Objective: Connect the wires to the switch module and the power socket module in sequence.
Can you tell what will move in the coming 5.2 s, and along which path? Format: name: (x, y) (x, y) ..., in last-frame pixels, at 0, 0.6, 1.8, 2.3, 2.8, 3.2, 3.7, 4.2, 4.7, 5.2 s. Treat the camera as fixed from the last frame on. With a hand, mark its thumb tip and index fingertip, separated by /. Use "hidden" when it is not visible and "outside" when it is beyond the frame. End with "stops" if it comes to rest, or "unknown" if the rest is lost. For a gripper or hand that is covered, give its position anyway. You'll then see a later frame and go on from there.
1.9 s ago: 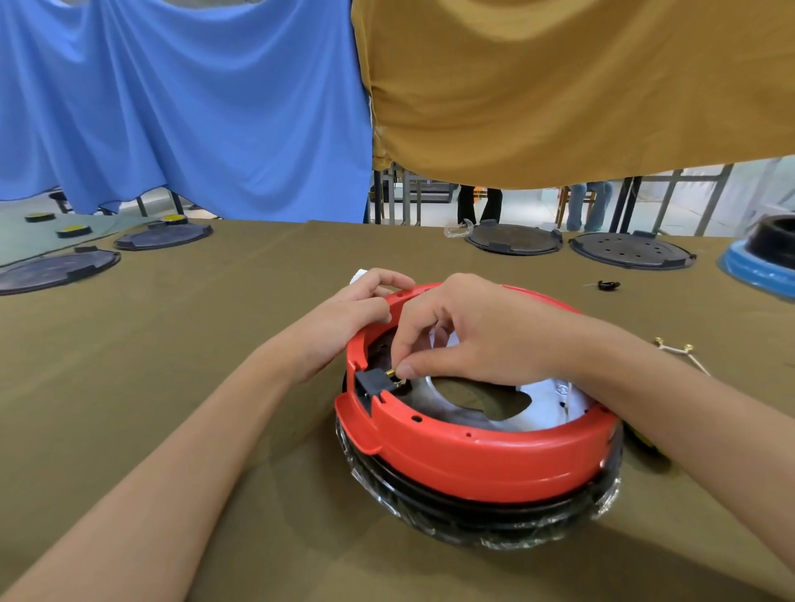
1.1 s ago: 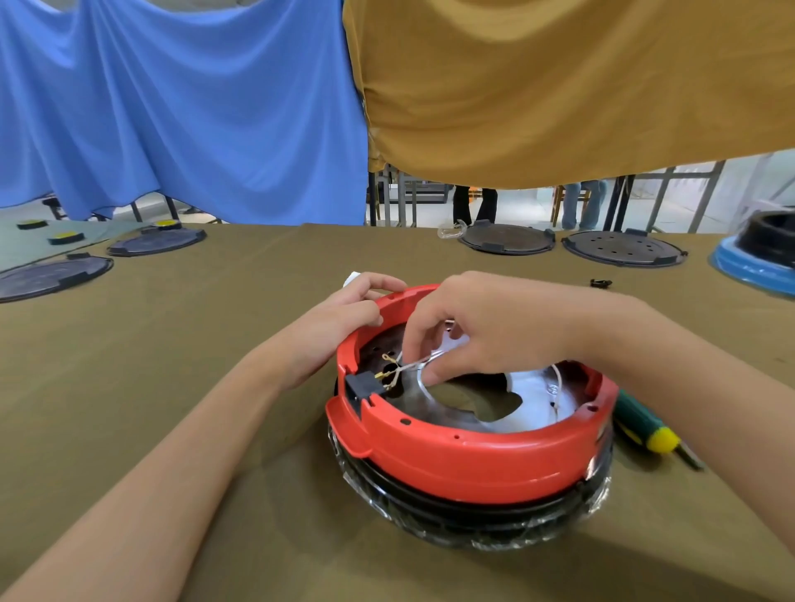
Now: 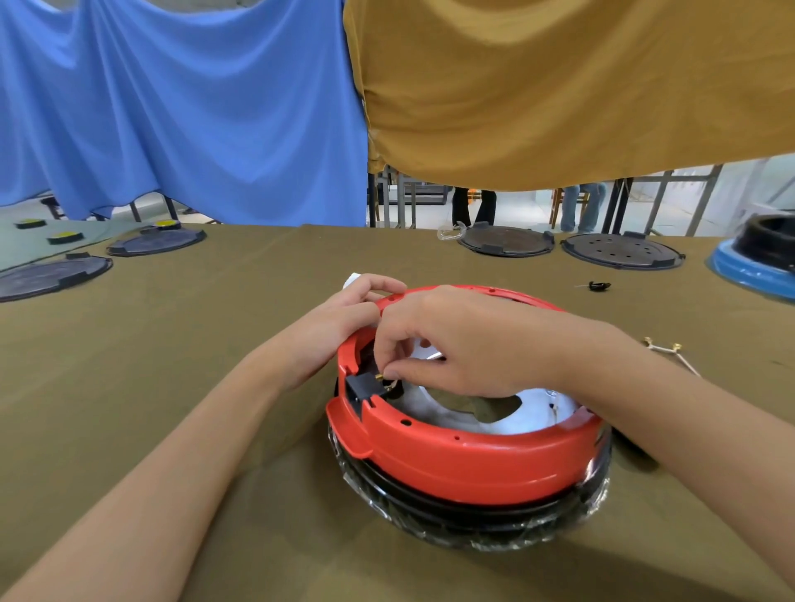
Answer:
red round appliance housing with black base: (470, 418) (474, 418) (473, 417) (471, 418) (473, 417) (464, 407) (447, 401) (439, 397) (442, 398) (461, 401)
long white wire with brass terminals: (389, 381) (401, 373) (410, 380) (398, 387) (408, 382) (466, 365) stops
short white wire with ring terminal: hidden hidden hidden hidden hidden (637, 359) (637, 359) (637, 359) (637, 359) (616, 362)
bent white wire with three terminals: hidden hidden hidden hidden hidden (619, 377) (619, 377) (619, 377) (615, 310) (603, 350)
left hand: (383, 317)/(406, 296) (379, 321)/(407, 297) (385, 318)/(406, 295) (381, 318)/(406, 296) (384, 320)/(406, 295) (379, 318)/(396, 288) (376, 318)/(393, 300) (372, 314)/(389, 296) (374, 313)/(391, 292) (383, 316)/(400, 297)
right hand: (387, 369)/(389, 377) (404, 363)/(404, 373) (405, 391)/(398, 382) (393, 385)/(399, 396) (407, 372)/(403, 365) (472, 276)/(473, 275) (557, 267)/(538, 269) (630, 349)/(628, 351) (614, 307)/(619, 311) (622, 367)/(647, 377)

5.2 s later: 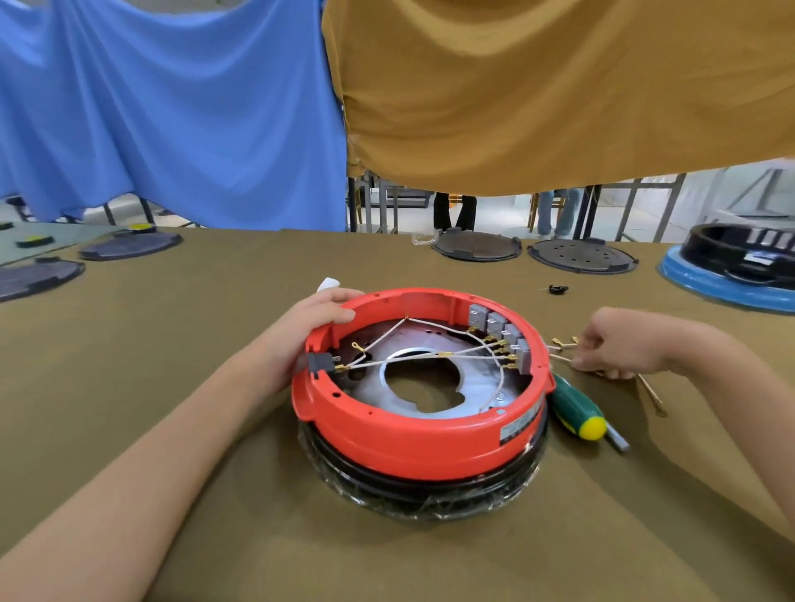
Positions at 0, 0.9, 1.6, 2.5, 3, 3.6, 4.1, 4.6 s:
red round appliance housing with black base: (424, 397) (440, 413) (432, 423) (433, 426) stops
short white wire with ring terminal: (563, 359) (426, 295) (353, 297) (374, 310) (351, 362) (379, 344) (340, 370) (367, 368)
left hand: (350, 319)/(367, 301) (360, 326)/(378, 311) (355, 296)/(354, 298) (345, 303)/(343, 312) (355, 316)/(365, 310) (353, 319)/(367, 314) stops
right hand: (571, 364)/(593, 372) (414, 271)/(397, 276) (361, 294)/(357, 305) (353, 322)/(350, 329) (352, 359)/(351, 364) (351, 365)/(351, 367) (348, 368)/(347, 371) (348, 348)/(341, 356)

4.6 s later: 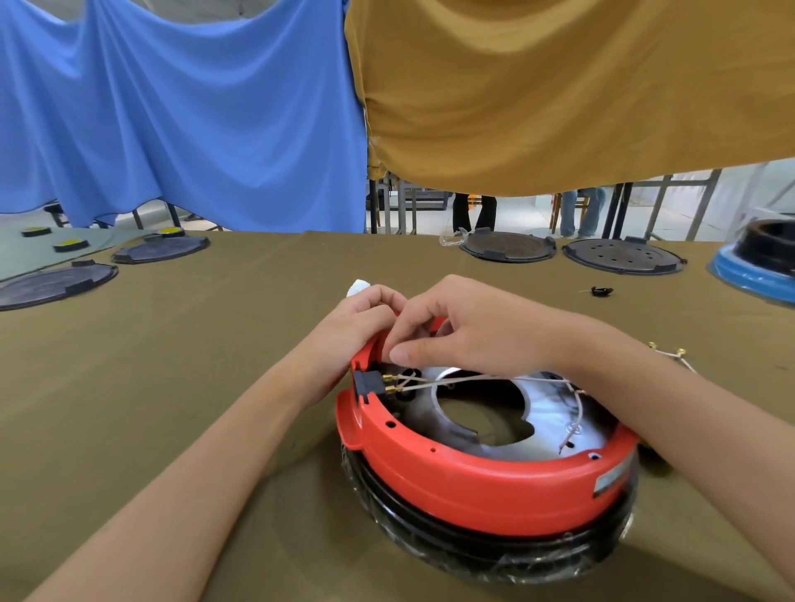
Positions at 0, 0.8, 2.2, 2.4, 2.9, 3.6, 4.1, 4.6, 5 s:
short white wire with ring terminal: (420, 377) (405, 363) (428, 354) (427, 357) (396, 377) (397, 378) (408, 375) (406, 377) (428, 369)
left hand: (395, 324)/(412, 322) (393, 323)/(410, 319) (395, 323)/(415, 318) (392, 322)/(413, 319) (391, 324)/(410, 321) (388, 369)/(430, 316) (392, 372)/(431, 298) stops
right hand: (393, 354)/(385, 362) (409, 358)/(406, 368) (398, 366)/(398, 375) (391, 369)/(393, 378) (393, 364)/(386, 372) (399, 371)/(397, 376) (409, 366)/(409, 372) (409, 377)/(409, 382) (416, 345)/(419, 355)

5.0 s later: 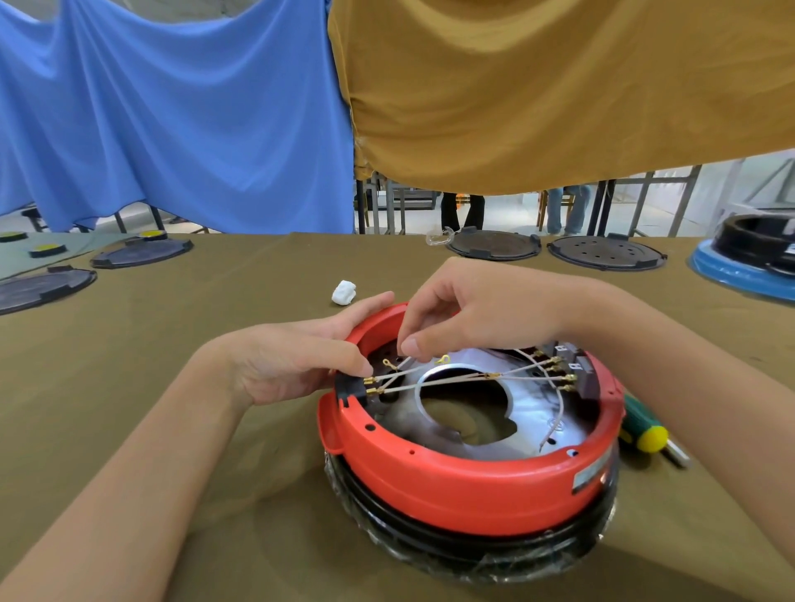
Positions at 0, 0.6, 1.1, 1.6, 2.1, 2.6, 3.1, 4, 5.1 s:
red round appliance housing with black base: (471, 441) (469, 440) (469, 440) (470, 431) (454, 413) (440, 411) (436, 414) (445, 424) (454, 425)
short white wire with ring terminal: (410, 370) (373, 381) (370, 382) (422, 373) stops
bent white wire with three terminals: hidden hidden hidden hidden hidden (586, 351) (586, 351) (604, 326) (591, 281)
left hand: (373, 374)/(410, 300) (363, 372)/(407, 305) (355, 370)/(407, 306) (361, 364)/(413, 306) (369, 334)/(393, 298) (360, 320)/(391, 291) (350, 328)/(396, 298) (362, 329)/(410, 303) (356, 326)/(378, 293)
right hand: (398, 346)/(400, 356) (376, 374)/(375, 382) (372, 376)/(367, 380) (388, 301)/(381, 310) (565, 294)/(554, 297) (623, 263)/(590, 285) (619, 350)/(615, 335) (606, 310)/(600, 309) (577, 296)/(561, 279)

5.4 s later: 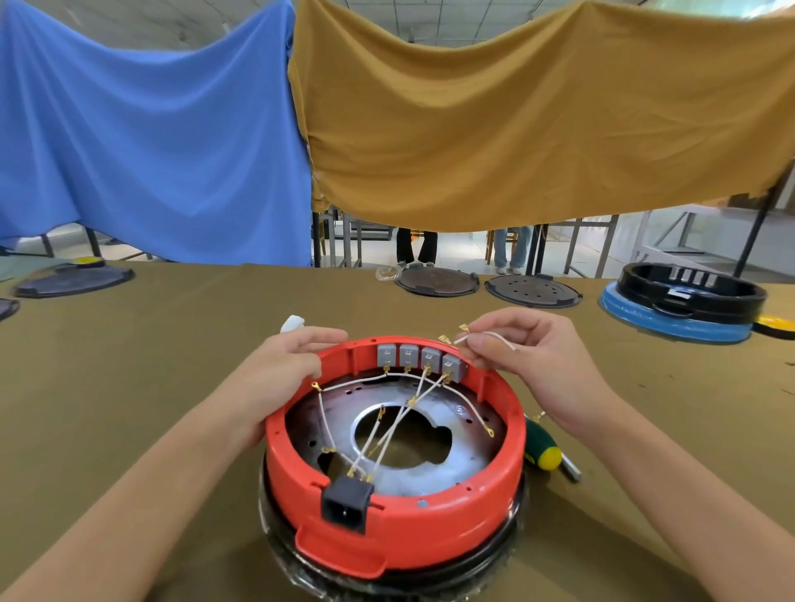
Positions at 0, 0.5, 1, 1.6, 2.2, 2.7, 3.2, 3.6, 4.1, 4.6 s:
red round appliance housing with black base: (395, 457) (410, 459) (415, 475) (415, 475) (415, 475) (418, 483) stops
bent white wire with three terminals: (484, 334) (472, 340) (485, 329) (470, 342) (436, 343) (415, 343) (388, 386) (387, 386) (388, 388) (392, 392)
left hand: (315, 377)/(352, 343) (341, 374)/(359, 357) (440, 322)/(437, 334) (445, 322)/(435, 322) (397, 324)/(397, 328) (361, 365)/(370, 343) (379, 389)/(363, 373) (375, 384)/(361, 377) (374, 387)/(362, 377) (380, 379)/(367, 348)
right hand: (472, 343)/(470, 334) (456, 345)/(460, 338) (465, 339)/(468, 326) (448, 343)/(448, 320) (403, 344)/(406, 346) (394, 357)/(396, 364) (392, 377)/(393, 385) (396, 372)/(394, 384) (395, 370)/(391, 383) (395, 365)/(395, 365)

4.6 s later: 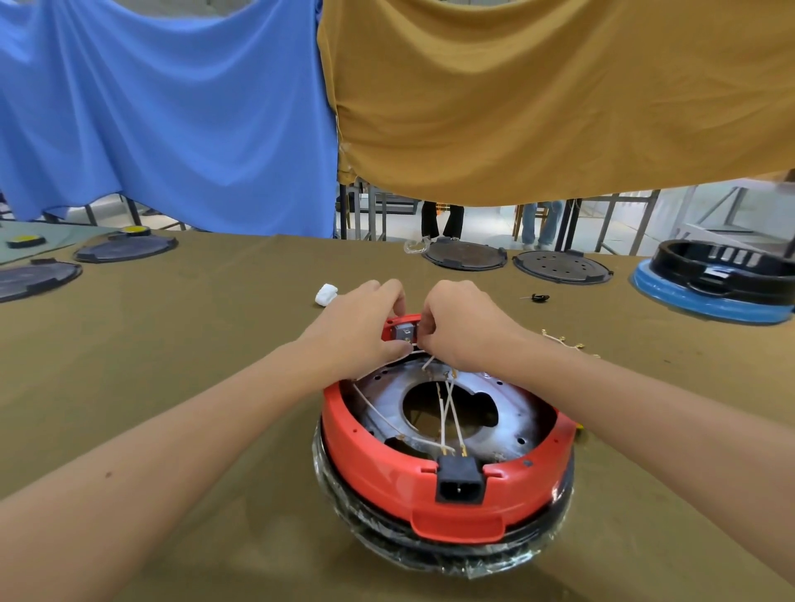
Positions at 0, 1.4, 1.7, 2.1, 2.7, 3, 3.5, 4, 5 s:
left hand: (411, 343)/(400, 315) (405, 338)/(411, 337) (404, 339)/(409, 339) (404, 339)/(409, 338) (403, 338)/(411, 339) (405, 339)/(412, 335) (407, 339)/(402, 314) (412, 339)/(398, 322) (407, 340)/(400, 323)
right hand: (426, 331)/(426, 331) (433, 353)/(433, 338) (436, 354)/(433, 340) (436, 350)/(431, 338) (444, 344)/(430, 335) (440, 341)/(430, 330) (421, 336)/(419, 317) (413, 337)/(413, 322) (424, 332)/(408, 317)

